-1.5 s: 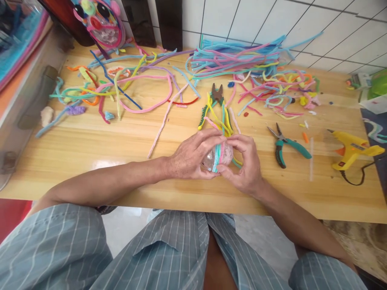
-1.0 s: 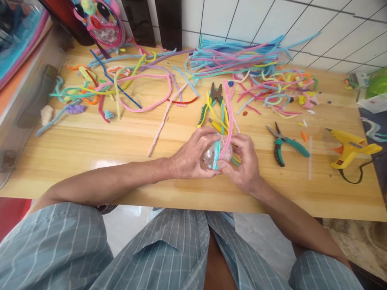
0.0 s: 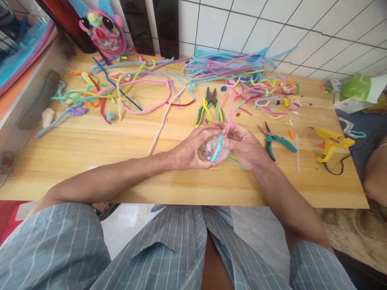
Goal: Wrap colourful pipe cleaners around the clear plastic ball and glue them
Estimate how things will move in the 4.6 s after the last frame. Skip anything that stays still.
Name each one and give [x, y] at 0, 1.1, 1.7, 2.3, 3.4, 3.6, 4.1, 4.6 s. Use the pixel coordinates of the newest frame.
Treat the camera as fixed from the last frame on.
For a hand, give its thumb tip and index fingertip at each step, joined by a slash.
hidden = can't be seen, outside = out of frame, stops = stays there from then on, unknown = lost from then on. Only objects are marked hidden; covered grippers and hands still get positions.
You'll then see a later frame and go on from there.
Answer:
pink pipe cleaner: [229, 123] [228, 134] [229, 133] [230, 133] [238, 136] [235, 135] [236, 134] [235, 148]
left hand: [215, 167]/[224, 134] [218, 158]/[221, 133] [222, 145]/[219, 141] [219, 163]/[222, 138] [221, 164]/[224, 137] [221, 164]/[222, 138] [220, 165]/[223, 138] [217, 166]/[222, 138]

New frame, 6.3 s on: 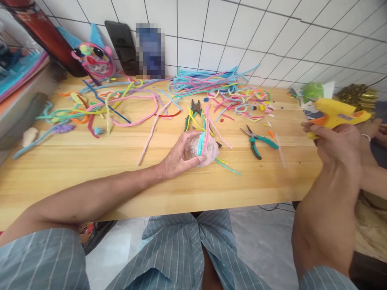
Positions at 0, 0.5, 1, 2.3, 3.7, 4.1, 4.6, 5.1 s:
yellow hot glue gun: [336, 113] [247, 137] [234, 152] [234, 157] [236, 154] stops
right hand: [303, 122]/[312, 124] [241, 140]/[238, 135] [238, 145]/[230, 143] stops

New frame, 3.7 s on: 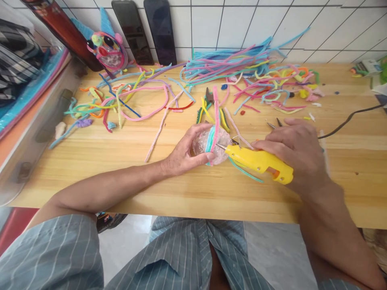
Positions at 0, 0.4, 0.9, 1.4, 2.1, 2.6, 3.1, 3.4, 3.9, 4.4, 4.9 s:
pink pipe cleaner: [217, 124] [218, 124] [222, 125] [221, 124] [232, 124] [236, 124] [241, 127] [241, 125] [241, 129] stops
yellow hot glue gun: [259, 162] [258, 162] [257, 162] [258, 162] [263, 161] [271, 161] [275, 160] [278, 160] [278, 161] [281, 160] [282, 159]
left hand: [211, 159]/[212, 127] [212, 160]/[212, 127] [213, 161]/[213, 128] [213, 161]/[213, 128] [217, 164]/[217, 128] [218, 165]/[219, 129] stops
right hand: [264, 151]/[247, 144] [263, 151]/[250, 146] [263, 150]/[249, 146] [262, 151]/[250, 146] [263, 155]/[251, 149] [262, 152]/[255, 149] [263, 154]/[258, 150] [264, 155]/[259, 151] stops

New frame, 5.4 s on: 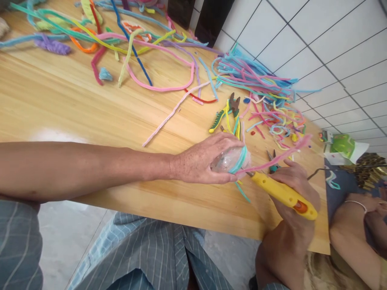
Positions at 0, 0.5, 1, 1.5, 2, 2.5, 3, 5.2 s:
pink pipe cleaner: [276, 160] [277, 159] [277, 160] [279, 161] [276, 160] [276, 159] [276, 160] [265, 162]

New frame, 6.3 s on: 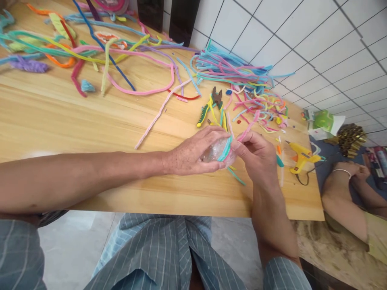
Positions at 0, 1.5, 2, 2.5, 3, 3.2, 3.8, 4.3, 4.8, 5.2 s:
pink pipe cleaner: [243, 135] [240, 140] [238, 141] [237, 140] [238, 140] [237, 141] [236, 142] [238, 142] [239, 146] [237, 146]
left hand: [220, 166]/[235, 139] [217, 173]/[236, 140] [218, 173]/[235, 139] [221, 167]/[232, 141] [224, 161]/[226, 138] [222, 164]/[228, 140] [220, 165]/[231, 141] [226, 165]/[226, 140] [220, 169]/[232, 139] [221, 169]/[231, 138]

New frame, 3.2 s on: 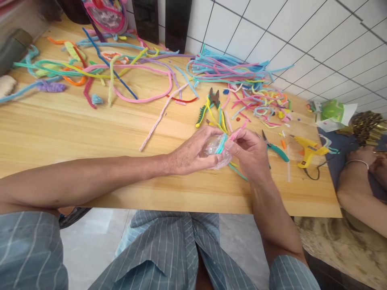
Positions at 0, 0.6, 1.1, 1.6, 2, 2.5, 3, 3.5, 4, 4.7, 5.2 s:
pink pipe cleaner: [233, 137] [233, 138] [234, 138] [235, 142] [233, 142] [232, 145] [233, 142] [230, 145] [229, 151] stops
right hand: [220, 142]/[228, 144] [222, 142]/[229, 142] [222, 145]/[230, 144] [228, 144]/[232, 145] [223, 146]/[230, 145] [226, 144]/[229, 145] [225, 146]/[230, 147] [222, 146]/[229, 146] [225, 144]/[230, 145] [225, 144]/[229, 145] [229, 145]/[228, 144]

